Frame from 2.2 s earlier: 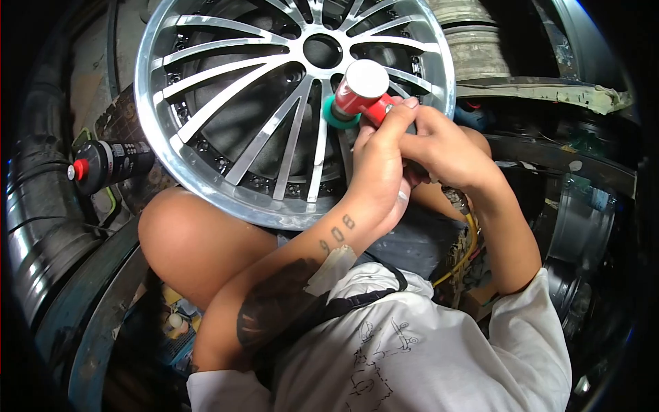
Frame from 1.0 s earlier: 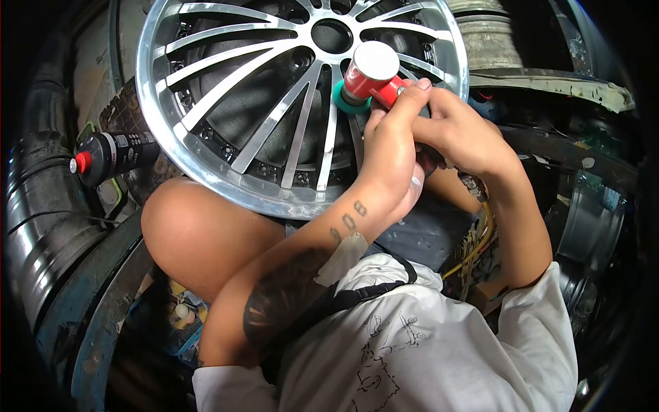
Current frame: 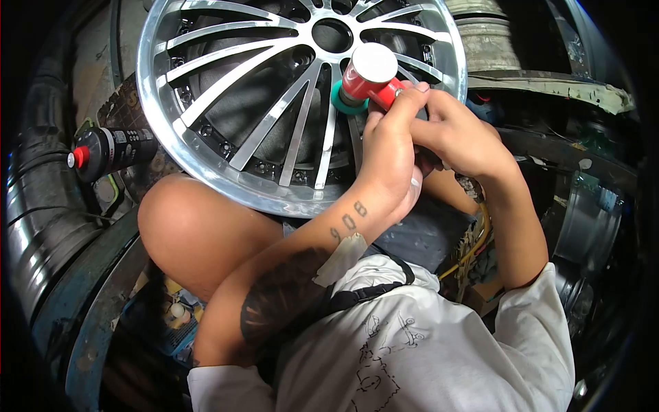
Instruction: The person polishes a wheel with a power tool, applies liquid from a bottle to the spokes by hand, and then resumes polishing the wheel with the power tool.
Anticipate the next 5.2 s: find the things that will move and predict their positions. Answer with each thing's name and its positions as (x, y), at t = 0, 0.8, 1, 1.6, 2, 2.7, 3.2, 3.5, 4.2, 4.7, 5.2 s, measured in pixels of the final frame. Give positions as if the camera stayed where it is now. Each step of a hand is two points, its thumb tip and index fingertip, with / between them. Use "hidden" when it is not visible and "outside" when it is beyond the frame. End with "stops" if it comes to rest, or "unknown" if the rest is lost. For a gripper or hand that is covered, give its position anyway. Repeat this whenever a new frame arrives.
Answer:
left hand: (413, 85)/(425, 99) (410, 83)/(423, 98) (412, 94)/(425, 109) (428, 87)/(433, 101) (416, 92)/(431, 108) (411, 92)/(426, 108) (410, 82)/(424, 100) (411, 88)/(428, 106) (433, 98)/(431, 96) (413, 83)/(420, 88) (412, 92)/(418, 97)
right hand: (389, 123)/(406, 128) (393, 121)/(401, 132) (395, 132)/(405, 146) (399, 140)/(415, 157) (396, 136)/(411, 149) (396, 140)/(410, 151) (395, 120)/(409, 136) (394, 125)/(410, 142) (401, 137)/(414, 163) (396, 126)/(412, 142) (394, 131)/(410, 149)

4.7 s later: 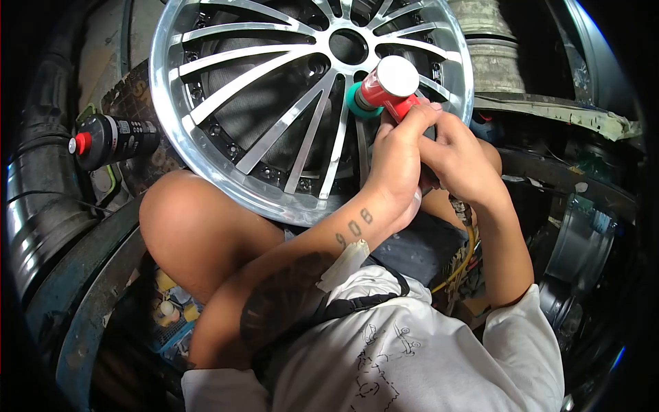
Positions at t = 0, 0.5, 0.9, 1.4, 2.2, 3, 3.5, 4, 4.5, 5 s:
red pneumatic polisher with green pad: (389, 93) (389, 97) (383, 95) (388, 83) (386, 124) (382, 125) (383, 123) (385, 115) (392, 110) (383, 120)
left hand: (428, 103)/(433, 108) (426, 112)/(429, 116) (421, 108)/(430, 120) (413, 84)/(433, 105) (422, 131)/(430, 131) (431, 129)/(426, 124) (433, 129)/(429, 124) (431, 124)/(431, 118) (433, 119)/(437, 119) (437, 126)/(430, 121)
right hand: (407, 143)/(419, 160) (404, 148)/(418, 166) (402, 140)/(415, 154) (403, 127)/(397, 129) (405, 169)/(413, 175) (404, 170)/(410, 167) (405, 172)/(418, 173) (404, 160)/(411, 162) (409, 155)/(416, 162) (403, 167)/(411, 168)

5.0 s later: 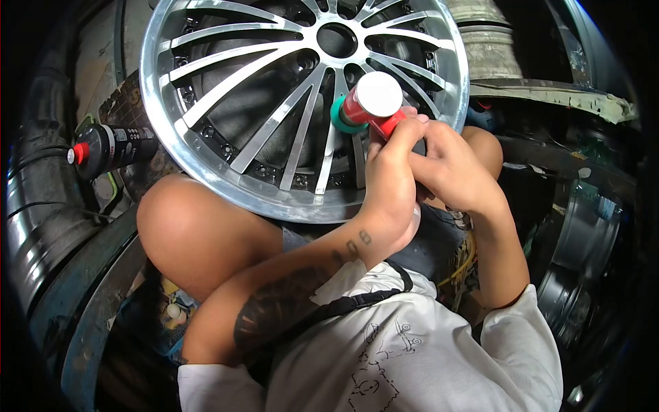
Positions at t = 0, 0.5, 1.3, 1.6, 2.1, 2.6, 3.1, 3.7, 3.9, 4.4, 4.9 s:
red pneumatic polisher with green pad: (373, 110) (372, 112) (377, 77) (365, 109) (373, 106) (381, 100) (377, 88) (374, 77) (372, 75) (388, 121) (372, 130)
left hand: (427, 113)/(421, 109) (420, 111)/(418, 108) (410, 92)/(412, 90) (412, 116)/(414, 109) (409, 113)/(407, 106) (422, 110)/(420, 104) (416, 97)/(416, 97) (406, 83)/(423, 101) (410, 81)/(427, 98) (415, 120)/(426, 121) (413, 119)/(413, 123)
right hand: (396, 157)/(406, 159) (391, 158)/(407, 163) (390, 120)/(402, 127) (385, 152)/(386, 142) (387, 150)/(383, 138) (395, 143)/(395, 137) (395, 133)/(403, 140) (392, 120)/(400, 132) (392, 120)/(401, 133) (407, 166)/(413, 176) (394, 174)/(400, 167)

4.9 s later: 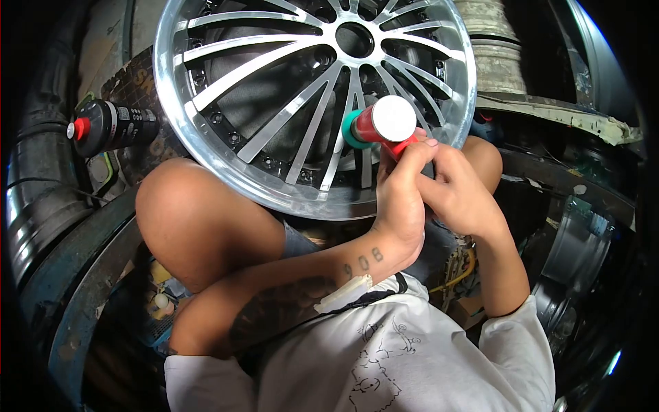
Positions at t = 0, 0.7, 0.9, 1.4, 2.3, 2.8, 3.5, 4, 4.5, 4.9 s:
left hand: (429, 124)/(425, 128) (425, 145)/(429, 134) (428, 140)/(426, 131) (426, 139)/(427, 133) (420, 140)/(425, 133) (420, 138)/(425, 130) (419, 142)/(421, 133) (423, 148)/(428, 142) (419, 131)/(418, 127) (424, 137)/(421, 130)

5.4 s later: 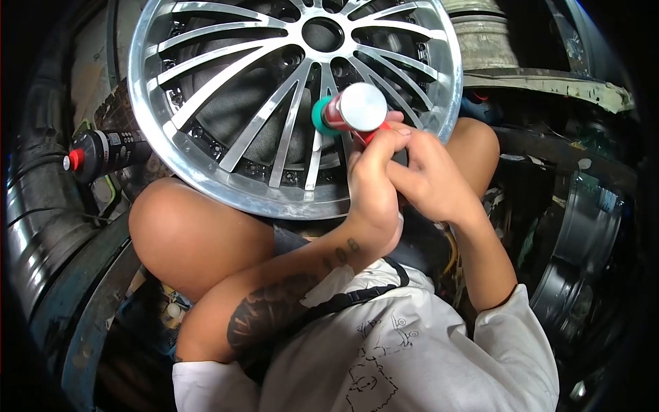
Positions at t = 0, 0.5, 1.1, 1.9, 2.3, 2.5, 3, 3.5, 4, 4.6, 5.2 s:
red pneumatic polisher with green pad: (356, 118) (360, 121) (353, 97) (357, 145) (355, 148) (354, 150) (355, 145) (357, 152) (352, 157) (356, 154) (353, 161)
left hand: (395, 129)/(401, 121) (397, 135)/(407, 123) (390, 109)/(396, 102) (398, 152)/(400, 140) (395, 155)/(398, 141) (394, 157)/(397, 143) (397, 146)/(399, 141) (399, 143)/(394, 135) (393, 148)/(402, 147) (396, 142)/(404, 150) (397, 148)/(402, 152)
right hand: (375, 164)/(382, 153) (381, 167)/(380, 150) (375, 144)/(390, 139) (383, 187)/(389, 176) (381, 188)/(384, 173) (381, 190)/(381, 173) (376, 183)/(376, 168) (383, 190)/(379, 167) (383, 193)/(375, 164) (377, 194)/(365, 161) (373, 199)/(359, 164)

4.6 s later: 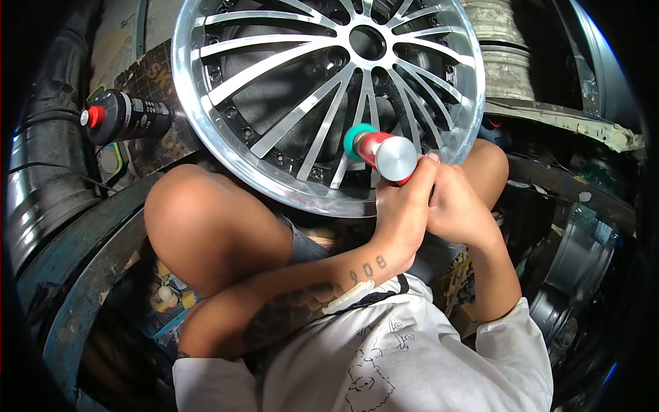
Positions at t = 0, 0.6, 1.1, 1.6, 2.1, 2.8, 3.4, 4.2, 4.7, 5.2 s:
red pneumatic polisher with green pad: (389, 160) (387, 166) (392, 156) (394, 153) (391, 153) (390, 148) (385, 155) (387, 149) (385, 159) (394, 143)
left hand: (430, 154)/(433, 163) (430, 160)/(430, 164) (434, 157)/(433, 158) (433, 155)/(433, 158) (437, 150)/(438, 154) (431, 145)/(434, 150) (422, 153)/(435, 161) (367, 184)/(379, 162) (369, 191)/(381, 165) (370, 201)/(381, 173)
right hand: (402, 200)/(395, 168) (400, 204)/(392, 170) (404, 195)/(400, 163) (405, 193)/(402, 161) (402, 189)/(402, 163) (402, 189)/(406, 164) (405, 195)/(409, 177) (402, 193)/(405, 171) (398, 199)/(401, 177) (398, 189)/(399, 161)

